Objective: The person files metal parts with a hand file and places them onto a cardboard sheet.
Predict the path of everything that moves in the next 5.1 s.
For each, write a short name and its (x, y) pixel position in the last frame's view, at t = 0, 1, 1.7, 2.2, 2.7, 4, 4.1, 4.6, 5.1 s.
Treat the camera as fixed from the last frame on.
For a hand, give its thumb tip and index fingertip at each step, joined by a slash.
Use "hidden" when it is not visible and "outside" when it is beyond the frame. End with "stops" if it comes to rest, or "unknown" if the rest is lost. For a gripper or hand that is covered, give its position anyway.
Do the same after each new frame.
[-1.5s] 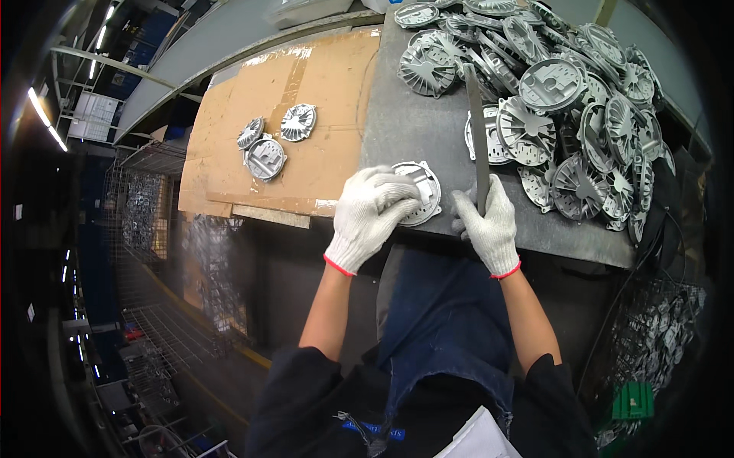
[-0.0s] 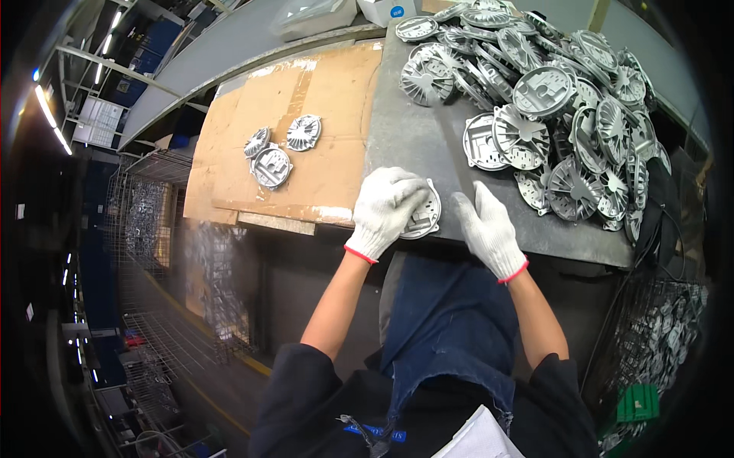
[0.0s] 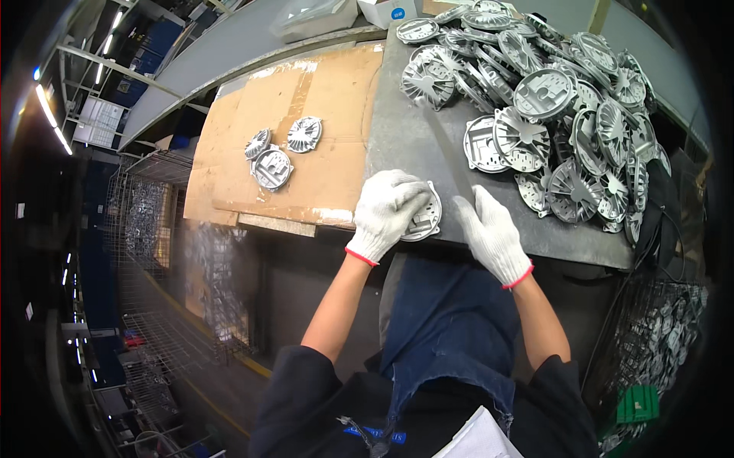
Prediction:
flat metal hand file: (448, 151) (438, 163) (442, 165) (436, 146) (442, 140) (434, 153) (423, 156) stops
left hand: (427, 198)/(427, 190) (432, 197)/(427, 192) (431, 195)/(430, 186) (417, 148)/(418, 142) (426, 184)/(425, 180) (439, 192)/(434, 187) (437, 193)/(433, 186) (428, 190)/(429, 184) (424, 178)/(425, 174)
right hand: (455, 200)/(466, 204) (461, 228)/(481, 223) (440, 221)/(468, 210) (422, 204)/(455, 189) (428, 206)/(454, 183) (441, 216)/(467, 199) (430, 205)/(459, 189) (418, 204)/(453, 194) (421, 209)/(450, 195)

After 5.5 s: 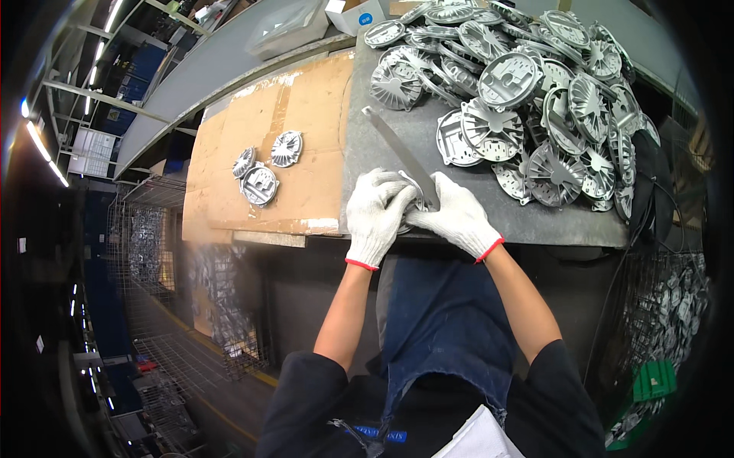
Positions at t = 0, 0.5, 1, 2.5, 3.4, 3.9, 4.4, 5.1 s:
flat metal hand file: (401, 153) (402, 151) (409, 147) (412, 141) (539, 39) (424, 145) (437, 145) (412, 118)
round cast metal part: (395, 204) (395, 201) (395, 202) (387, 199) (234, 158) (253, 144) stops
round cast metal part: (509, 79) (509, 79) (509, 79) (509, 79) (500, 76) (394, 191) (394, 204) (394, 207)
left hand: (408, 191)/(407, 188) (413, 189)/(409, 183) (418, 190)/(415, 185) (358, 160)/(350, 166) (257, 166)/(257, 167) (370, 179)/(367, 173) (391, 172)/(387, 170) (398, 179)/(390, 174)
right hand: (406, 216)/(427, 192) (409, 217)/(425, 190) (421, 204)/(433, 192) (410, 203)/(428, 181) (516, 79)/(529, 86) (410, 192)/(426, 186) (429, 196)/(446, 197) (415, 199)/(443, 182)

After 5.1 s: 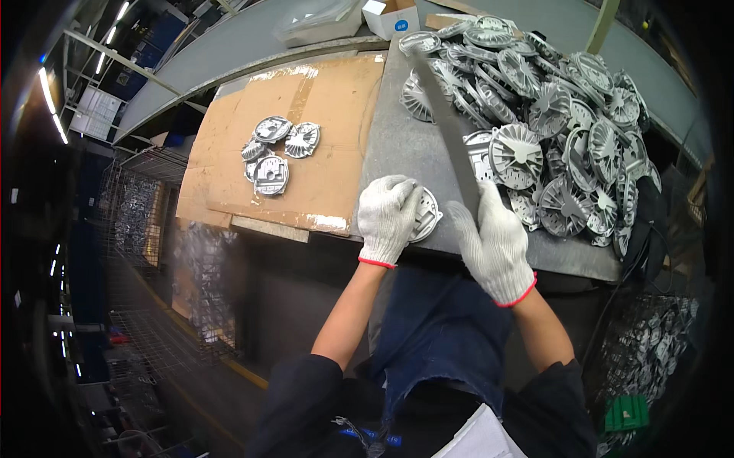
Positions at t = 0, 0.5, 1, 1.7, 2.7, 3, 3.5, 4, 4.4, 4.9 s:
flat metal hand file: (450, 132) (429, 153) (430, 155) (438, 151) (423, 161) (427, 159) (418, 159) (419, 160) stops
left hand: (417, 188)/(411, 182) (423, 188)/(418, 183) (402, 155)/(403, 149) (427, 192)/(425, 185) (428, 196)/(427, 189) (424, 195)/(426, 189) (421, 188)/(422, 182) (419, 188)/(418, 182) (414, 172)/(413, 166) (422, 189)/(420, 184)
right hand: (441, 209)/(467, 198) (434, 210)/(464, 202) (419, 206)/(451, 199) (429, 208)/(449, 198) (416, 209)/(451, 199) (415, 210)/(450, 202) (414, 203)/(440, 201) (414, 201)/(437, 203) (416, 206)/(442, 203) (413, 207)/(444, 211)

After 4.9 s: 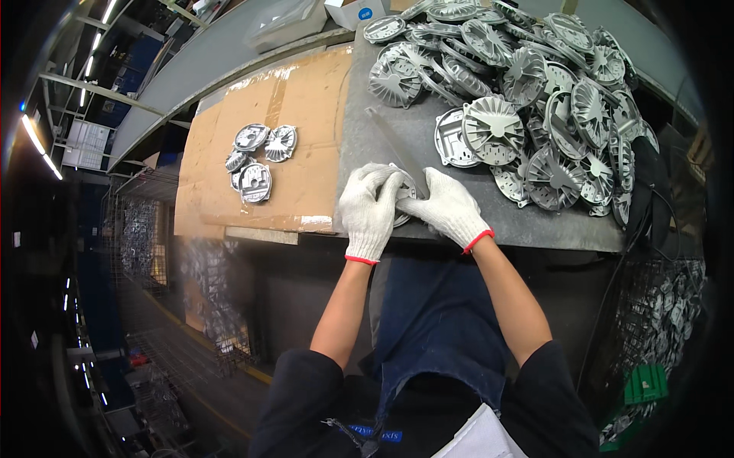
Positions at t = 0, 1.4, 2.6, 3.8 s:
flat metal hand file: (399, 149) (416, 142) (388, 148) (422, 144)
round cast metal part: (389, 199) (386, 196) (379, 201) (368, 192)
left hand: (400, 179)/(397, 173) (413, 179)/(406, 177) (402, 187)/(398, 185) (339, 156)/(328, 160)
right hand: (392, 198)/(427, 198) (440, 200)/(462, 190) (395, 195)/(416, 182) (423, 201)/(440, 192)

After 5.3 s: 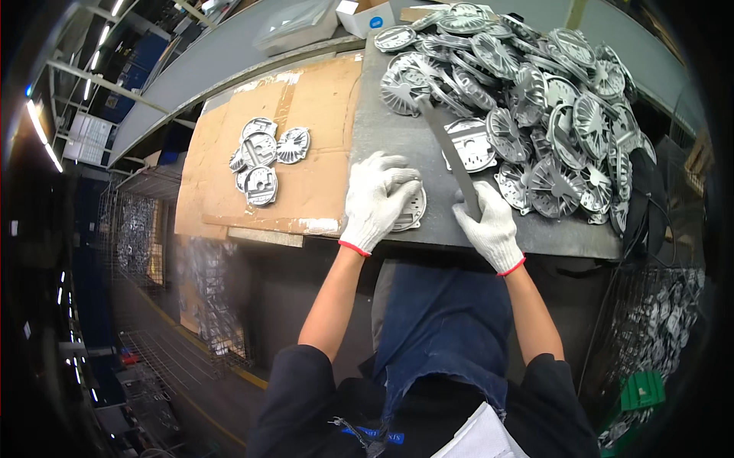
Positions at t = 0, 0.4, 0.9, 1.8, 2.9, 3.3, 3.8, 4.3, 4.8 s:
flat metal hand file: (450, 153) (446, 156) (446, 156) (442, 112) (412, 152) (425, 137) (422, 138) (424, 185) (433, 149)
left hand: (415, 184)/(414, 176) (414, 181)/(412, 174) (418, 183)/(415, 181) (415, 190)/(413, 180) (408, 178)/(408, 172) (411, 184)/(410, 180) (420, 194)/(416, 186) stops
right hand: (458, 208)/(465, 194) (455, 208)/(463, 195) (454, 207)/(464, 195) (457, 201)/(469, 187) (406, 202)/(439, 195) (425, 182)/(435, 187) (428, 182)/(438, 194) (448, 227)/(469, 218) (451, 221)/(472, 213)

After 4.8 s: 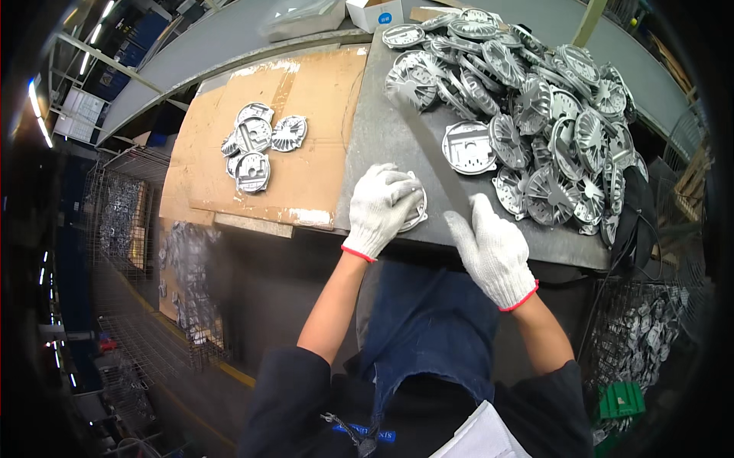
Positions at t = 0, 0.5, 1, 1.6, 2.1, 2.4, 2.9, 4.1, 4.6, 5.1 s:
flat metal hand file: (434, 151) (415, 154) (408, 154) (427, 139) (429, 141) (430, 189) (403, 159) (419, 153) (423, 153) (502, 127)
round finned cast metal part: (398, 204) (397, 210) (397, 210) (401, 209) (399, 208) (399, 206) (397, 210) (402, 206) (329, 153) (295, 108)
left hand: (417, 198)/(414, 188) (414, 201)/(415, 192) (404, 183)/(404, 181) (414, 194)/(411, 189) (421, 203)/(419, 194) (422, 201)/(419, 194) (409, 200)/(408, 195) (369, 161)/(365, 163) (281, 122)/(282, 129) (313, 160)/(315, 161)
right hand: (447, 223)/(468, 217) (415, 210)/(443, 198) (401, 209)/(435, 199) (429, 187)/(430, 185) (437, 214)/(459, 203) (453, 241)/(475, 229) (406, 211)/(429, 199) (415, 219)/(438, 195) (419, 213)/(435, 198) (478, 168)/(492, 176)

